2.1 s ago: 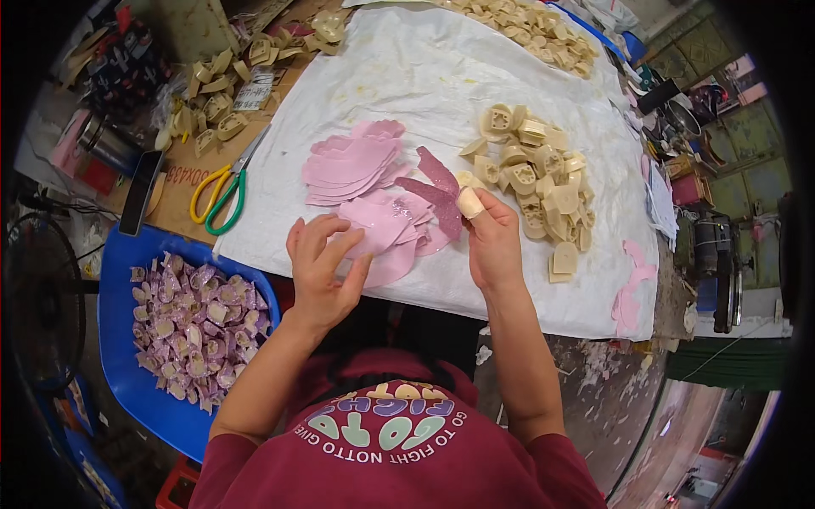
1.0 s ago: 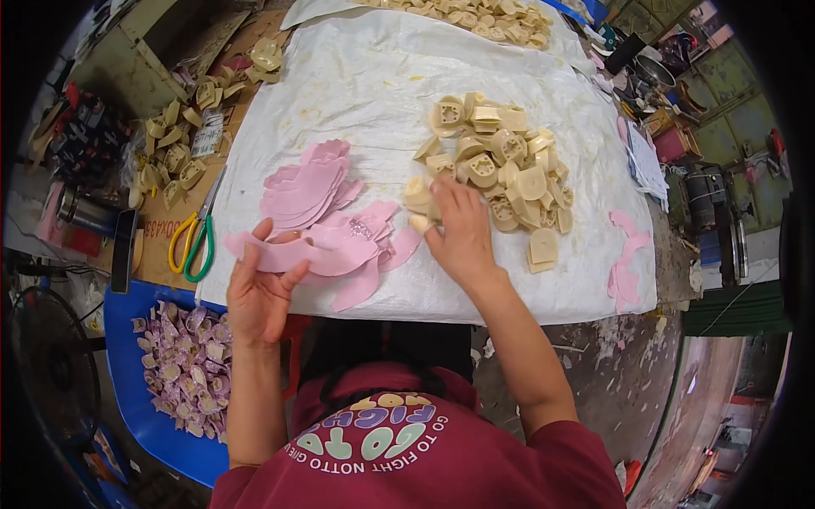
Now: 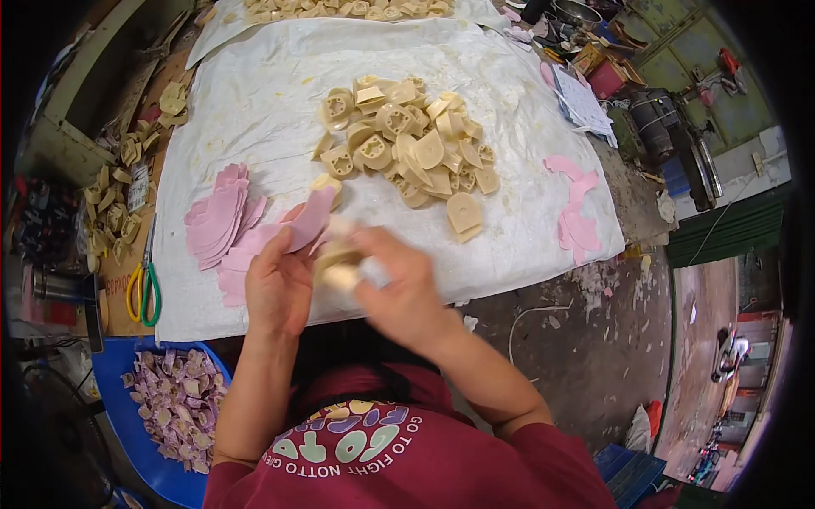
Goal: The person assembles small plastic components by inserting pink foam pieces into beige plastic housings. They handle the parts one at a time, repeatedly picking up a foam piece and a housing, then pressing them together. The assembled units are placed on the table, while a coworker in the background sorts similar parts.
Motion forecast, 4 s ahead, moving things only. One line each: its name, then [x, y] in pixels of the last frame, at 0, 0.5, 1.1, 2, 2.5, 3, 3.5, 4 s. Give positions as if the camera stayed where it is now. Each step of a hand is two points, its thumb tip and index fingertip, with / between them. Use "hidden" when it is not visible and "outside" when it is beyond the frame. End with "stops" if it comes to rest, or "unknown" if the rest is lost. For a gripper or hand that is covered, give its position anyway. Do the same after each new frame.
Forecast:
pink glitter strip: [303, 225] [258, 253] [219, 293] [263, 278] [277, 270] [277, 288] [274, 282] [263, 295]
beige plastic housing: [337, 261] [278, 298] [229, 327] [259, 294] [273, 299] [272, 288] [269, 282] [256, 299]
left hand: [284, 231]/[303, 207] [230, 251]/[255, 227] [206, 297]/[239, 248] [255, 290]/[277, 272] [272, 305]/[281, 259] [274, 270]/[285, 241] [264, 285]/[275, 267] [271, 320]/[260, 305]
right hand: [343, 275]/[339, 236] [308, 314]/[292, 268] [273, 321]/[260, 301] [307, 297]/[296, 281] [319, 295]/[305, 282] [300, 291]/[301, 272] [290, 295]/[298, 280] [292, 313]/[290, 282]

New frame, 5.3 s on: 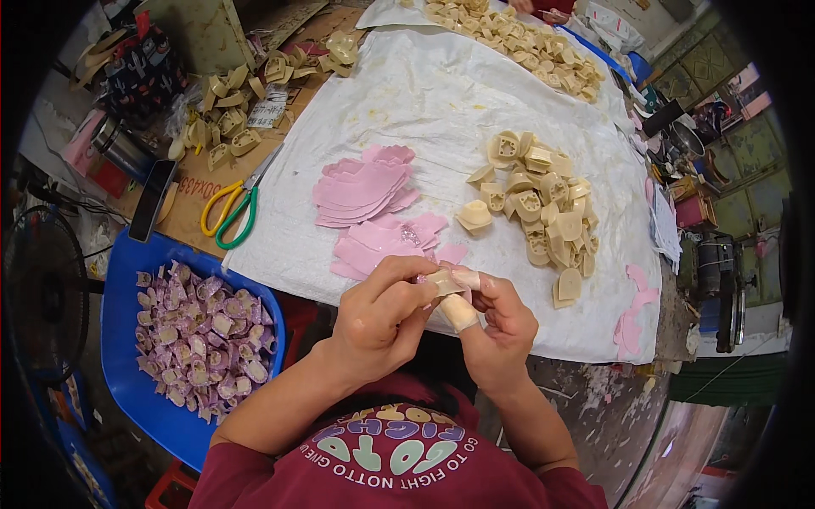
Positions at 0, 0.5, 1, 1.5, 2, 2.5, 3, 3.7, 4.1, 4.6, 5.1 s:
pink glitter strip: [427, 279] [446, 272] [432, 297] [447, 262] [421, 270] [417, 262] [430, 287] [432, 317] [451, 292] [449, 263] [446, 257]
beige plastic housing: [443, 284] [454, 278] [430, 288] [461, 259] [417, 284] [419, 283] [453, 295] [436, 309] [450, 307] [450, 279] [440, 277]
left hand: [429, 298]/[436, 290] [438, 292]/[442, 278] [433, 281]/[426, 272] [436, 264]/[446, 252] [407, 240]/[417, 210] [417, 255]/[421, 210] [440, 295]/[422, 210] [421, 322]/[467, 257] [437, 326]/[448, 283] [461, 294]/[443, 257] [444, 286]/[437, 246]
right hand: [450, 303]/[458, 272] [450, 296]/[457, 276] [455, 290]/[448, 277] [471, 279]/[475, 264] [429, 289]/[419, 241] [411, 306]/[417, 247] [441, 309]/[434, 245] [461, 293]/[447, 284] [477, 291]/[465, 276] [479, 266]/[465, 245] [452, 276]/[451, 238]

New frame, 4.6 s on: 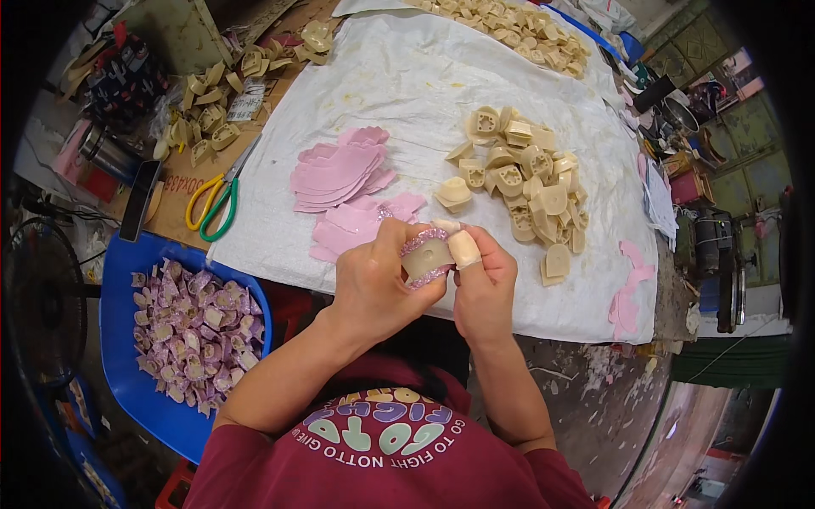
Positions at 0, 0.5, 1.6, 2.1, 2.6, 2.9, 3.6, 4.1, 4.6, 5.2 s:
pink glitter strip: hidden [354, 223] [354, 223] [359, 223] [376, 203] [362, 208] [446, 196] [397, 233] [413, 182] [466, 158]
beige plastic housing: [452, 196] [452, 196] [452, 196] [452, 196] [452, 196] [452, 196] [452, 196] [452, 196] [469, 209] [446, 215]
beige plastic housing: [452, 190] [452, 190] [452, 190] [452, 190] [452, 190] [452, 190] [452, 190] [452, 190] [470, 202] [460, 235]
left hand: [439, 273]/[418, 236] [423, 266]/[412, 224] [163, 287]/[149, 282] [351, 255]/[346, 212] [340, 252]/[343, 207] [342, 233]/[335, 202] [329, 213]/[327, 205] [372, 238]/[382, 225] [367, 175]/[386, 171] [437, 163]/[445, 185]
right hand: [456, 243]/[442, 222] [429, 256]/[427, 217] [402, 262]/[405, 247] [396, 241]/[397, 231] [397, 222]/[398, 203] [390, 231]/[388, 206] [453, 217]/[446, 210] [397, 255]/[396, 237] [466, 221]/[480, 202] [458, 244]/[458, 226]

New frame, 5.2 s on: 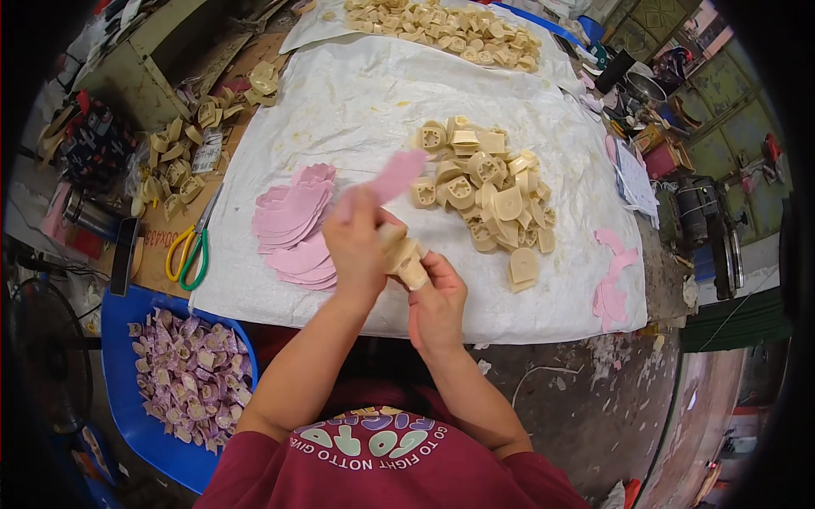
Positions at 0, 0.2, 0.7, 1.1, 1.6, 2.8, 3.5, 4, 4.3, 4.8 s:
pink glitter strip: [382, 185] [349, 182] [332, 231] [316, 237] [301, 273] [325, 272] [344, 289] [356, 300] [345, 299] [351, 309]
beige plastic housing: [390, 239] [367, 232] [351, 282] [352, 294] [340, 307] [352, 301] [370, 297] [373, 308] [364, 296] [368, 298]
beige plastic housing: [407, 256] [418, 255] [444, 246] [463, 240] stops
left hand: [374, 190]/[387, 208] [332, 184]/[359, 199] [325, 224]/[354, 230] [300, 239]/[320, 225] [295, 267]/[331, 245] [322, 284]/[348, 263] [352, 297]/[366, 286] [363, 308]/[376, 257] [345, 269]/[361, 250] [346, 290]/[352, 285]
right hand: [408, 264]/[408, 246] [419, 269]/[426, 249] [391, 282]/[394, 241] [351, 314]/[356, 285] [358, 313]/[352, 291] [369, 312]/[371, 297] [388, 309]/[380, 290] [387, 316]/[382, 301] [366, 303]/[372, 281] [371, 310]/[372, 289]

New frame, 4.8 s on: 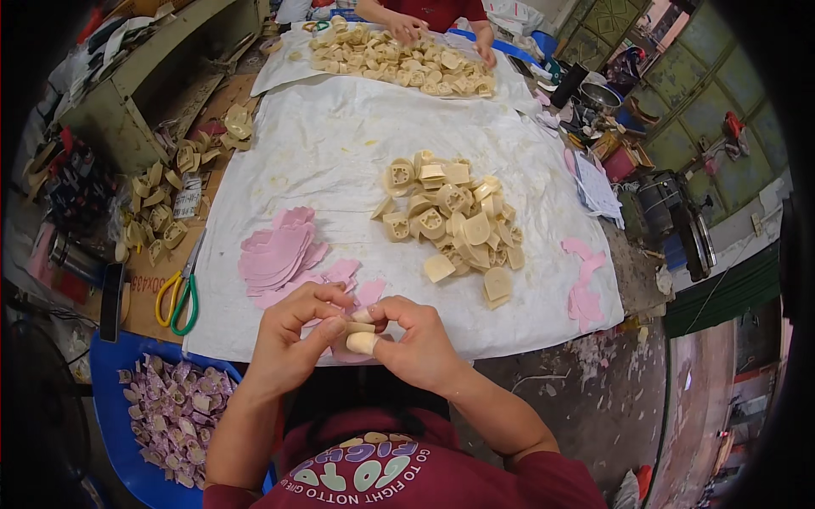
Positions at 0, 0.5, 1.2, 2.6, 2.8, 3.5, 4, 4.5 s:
pink glitter strip: [346, 341] [358, 314] [360, 307] [366, 338] [366, 305] [337, 298] [332, 315] [334, 337]
beige plastic housing: [359, 330] [340, 338] [368, 322] [369, 320] [377, 297] [346, 323] [348, 328] [353, 339]
left hand: [339, 325]/[344, 319] [339, 354]/[329, 341] [355, 346]/[362, 331] [358, 319]/[350, 311] [352, 308]/[356, 290] [331, 300]/[329, 265] [334, 315]/[327, 270] [348, 365]/[305, 276]
right hand: [362, 340]/[361, 322] [391, 334]/[405, 263] [385, 329]/[369, 308] [372, 318]/[369, 314] [390, 304]/[386, 291] [346, 318]/[335, 284] [345, 349]/[333, 295] [346, 345]/[324, 303]

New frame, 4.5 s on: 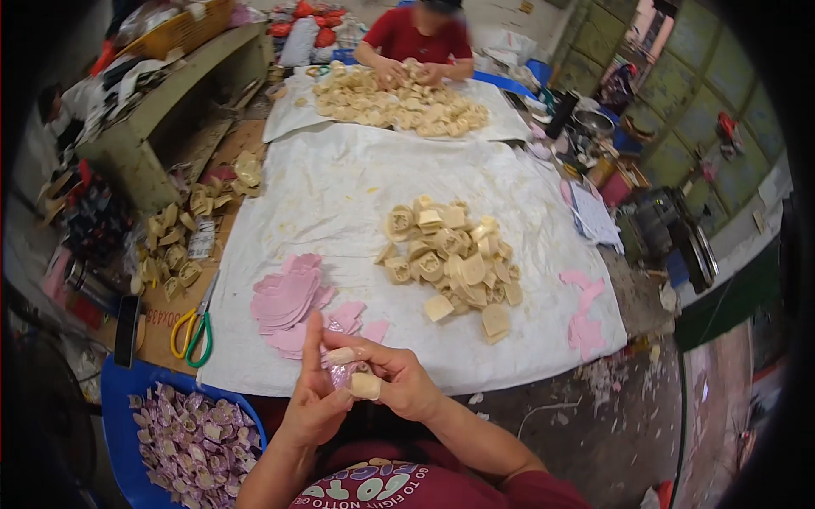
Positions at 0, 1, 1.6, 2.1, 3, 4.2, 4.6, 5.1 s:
pink glitter strip: [340, 372] [368, 365] [368, 346] [362, 330] [364, 342] [356, 355] [338, 333] [175, 388]
beige plastic housing: [358, 374] [367, 377] [370, 359] [366, 343] [371, 352] [361, 363] [348, 342] [178, 393]
left hand: [353, 396]/[314, 316] [352, 389]/[364, 345] [385, 366]/[364, 340] [385, 347]/[357, 334] [360, 357]/[356, 314] [364, 371]/[355, 350] [344, 352]/[340, 322] [178, 396]/[165, 379]
right hand: [351, 379]/[331, 341] [387, 366]/[370, 358] [393, 343]/[374, 331] [387, 331]/[372, 316] [379, 348]/[365, 362] [377, 351]/[377, 343] [376, 347]/[368, 339] [372, 351]/[368, 328]

